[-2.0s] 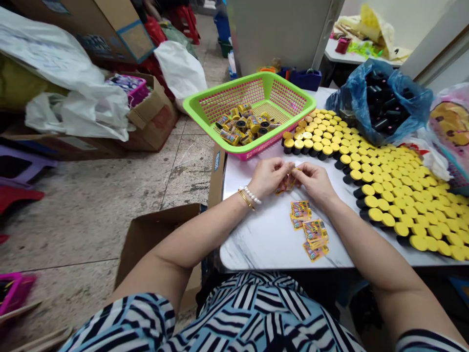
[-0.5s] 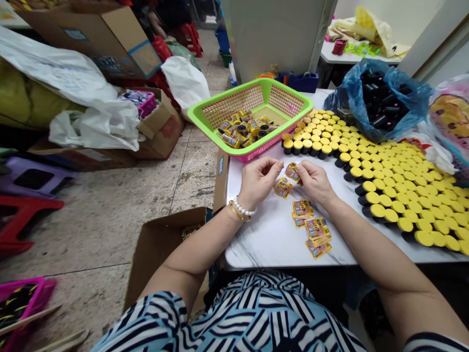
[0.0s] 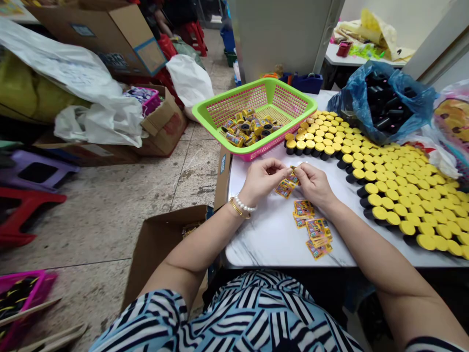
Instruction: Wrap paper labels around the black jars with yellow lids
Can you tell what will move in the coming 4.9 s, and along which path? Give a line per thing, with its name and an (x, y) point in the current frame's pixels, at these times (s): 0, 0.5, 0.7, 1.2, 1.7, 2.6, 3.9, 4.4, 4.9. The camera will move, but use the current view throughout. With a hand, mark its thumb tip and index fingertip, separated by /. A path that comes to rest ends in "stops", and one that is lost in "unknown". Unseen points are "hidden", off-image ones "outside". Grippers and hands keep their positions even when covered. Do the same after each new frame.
yellow printed label sleeve: (292, 176) (287, 191) (287, 191) (286, 187) (291, 174) (291, 172) (284, 163) (285, 166) (282, 170)
black jar with yellow lid: hidden hidden hidden hidden hidden hidden (298, 163) (296, 166) (290, 170)
left hand: (295, 171)/(287, 173) (291, 168)/(280, 171) (291, 169)/(283, 172) (285, 162)/(278, 168) (291, 170)/(288, 171) (293, 172)/(291, 173) (284, 160)/(284, 160) (285, 160)/(284, 165) (293, 173)/(293, 167)
right hand: (295, 169)/(297, 180) (291, 171)/(293, 174) (292, 171)/(293, 176) (294, 186)/(295, 188) (295, 174)/(299, 177) (300, 170)/(300, 168) (301, 164)/(306, 158) (298, 167)/(306, 161) (293, 178)/(295, 167)

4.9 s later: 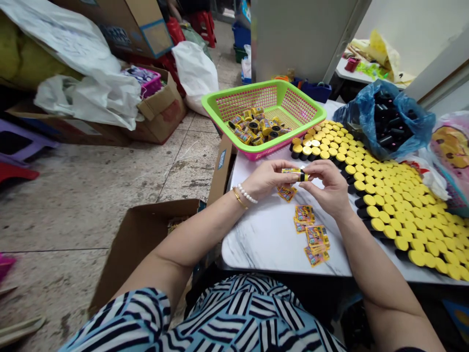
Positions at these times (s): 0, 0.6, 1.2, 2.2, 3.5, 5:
yellow printed label sleeve: (292, 174) (293, 173) (297, 177) (296, 180) (311, 169) (273, 123)
black jar with yellow lid: (299, 175) (295, 173) (299, 178) (297, 180) (313, 169) (274, 123)
left hand: (302, 178)/(301, 172) (303, 176)/(302, 170) (301, 169)/(298, 180) (301, 166)/(298, 183) (313, 156)/(307, 173) (289, 134)/(275, 122)
right hand: (301, 183)/(304, 172) (298, 180)/(301, 171) (305, 180)/(307, 174) (302, 187)/(305, 181) (315, 177)/(318, 155) (320, 168)/(318, 159)

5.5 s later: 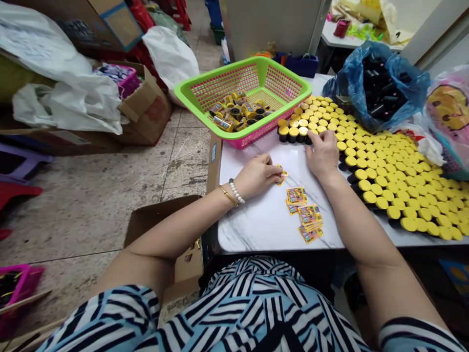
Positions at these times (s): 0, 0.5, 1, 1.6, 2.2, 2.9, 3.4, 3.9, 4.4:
yellow printed label sleeve: (281, 176) (284, 166) (290, 157) (296, 149) (296, 151) (295, 151) (283, 155) (285, 156) (293, 158)
black jar with yellow lid: (311, 140) (315, 155) (316, 154) (316, 154) (316, 154) (316, 154) (316, 154) (314, 156) hidden
left hand: (281, 180)/(283, 174) (288, 165)/(281, 160) (299, 162)/(288, 130) (296, 159)/(284, 136) (285, 148)/(286, 151) (293, 157)/(289, 151) (286, 153)/(284, 154) (286, 155)/(286, 155) (290, 156)/(295, 155)
right hand: (309, 147)/(310, 134) (313, 154)/(315, 149) (293, 154)/(291, 164) (297, 150)/(299, 158) (302, 147)/(295, 161) (293, 154)/(293, 157) (287, 161)/(287, 162) (308, 154)/(307, 147) unknown

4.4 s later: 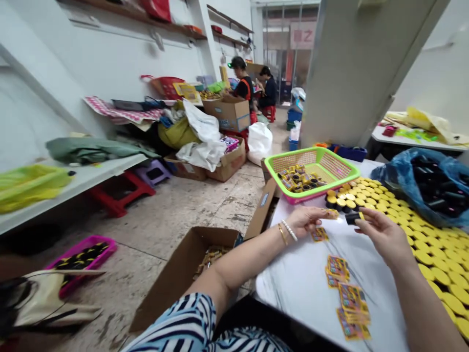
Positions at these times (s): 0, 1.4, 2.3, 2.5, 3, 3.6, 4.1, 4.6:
yellow printed label sleeve: (331, 214) (322, 205) (323, 207) (324, 208) (320, 203) (322, 209) (320, 207) (325, 212)
left hand: (327, 212)/(332, 212) (320, 202)/(319, 201) (322, 205)/(322, 205) (324, 205)/(323, 206) (318, 201)/(316, 201) (322, 204)/(321, 207) (329, 216)/(328, 202) (329, 213)/(327, 206)

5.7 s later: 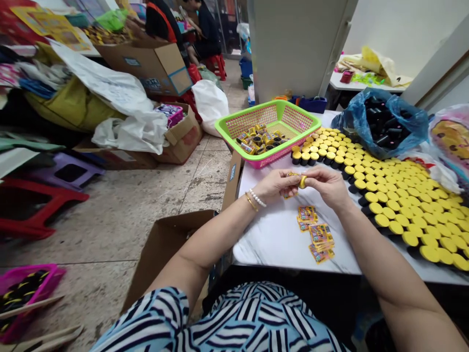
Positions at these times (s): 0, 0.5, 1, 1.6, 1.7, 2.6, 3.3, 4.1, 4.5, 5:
yellow printed label sleeve: (295, 180) (297, 175) (304, 174) (297, 173) (292, 159) hidden hidden hidden hidden hidden
black jar with yellow lid: (300, 181) (299, 174) (304, 174) (299, 171) (295, 159) hidden hidden hidden hidden hidden
yellow printed label sleeve: (290, 191) (290, 191) (290, 191) (290, 191) (290, 191) (293, 190) (304, 171) (311, 174) stops
black jar with yellow lid: hidden hidden hidden hidden hidden (314, 160) (325, 175) hidden hidden hidden
left hand: (303, 176)/(303, 181) (296, 164)/(301, 173) (298, 172)/(307, 166) (302, 177)/(300, 167) (294, 164)/(292, 155) (293, 194)/(294, 185) (314, 168)/(302, 160) (305, 161)/(300, 175) (301, 160)/(304, 171) (299, 158)/(302, 171)
right hand: (304, 180)/(304, 175) (299, 182)/(299, 166) (306, 176)/(303, 166) (311, 170)/(309, 167) (317, 167)/(315, 165) (311, 166)/(312, 156) (323, 171)/(324, 165) (309, 165)/(308, 173) (314, 163)/(308, 172) (314, 164)/(307, 171)

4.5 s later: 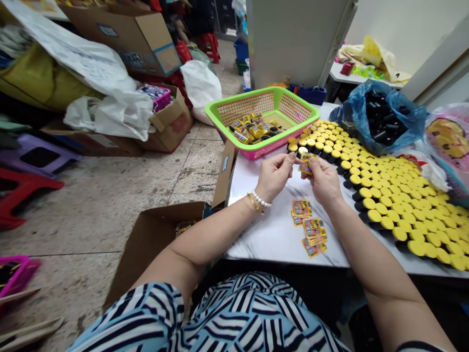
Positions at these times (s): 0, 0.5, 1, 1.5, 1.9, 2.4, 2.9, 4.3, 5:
black jar with yellow lid: hidden hidden hidden (318, 167) (317, 168) (317, 175) (316, 162) (311, 166) (309, 163)
left hand: (298, 152)/(300, 165) (296, 150)/(298, 164) (297, 152)/(297, 165) (305, 161)/(297, 165) (297, 160)/(294, 163) (300, 160)/(293, 167) (300, 162)/(299, 163) (296, 160)/(293, 160) (298, 157)/(296, 161)
right hand: (310, 156)/(304, 165) (311, 157)/(302, 165) (309, 158)/(302, 167) (315, 158)/(316, 162) (315, 166)/(316, 161) (310, 162)/(304, 167) (317, 163)/(311, 153) (313, 169)/(311, 159) (309, 166)/(309, 156)

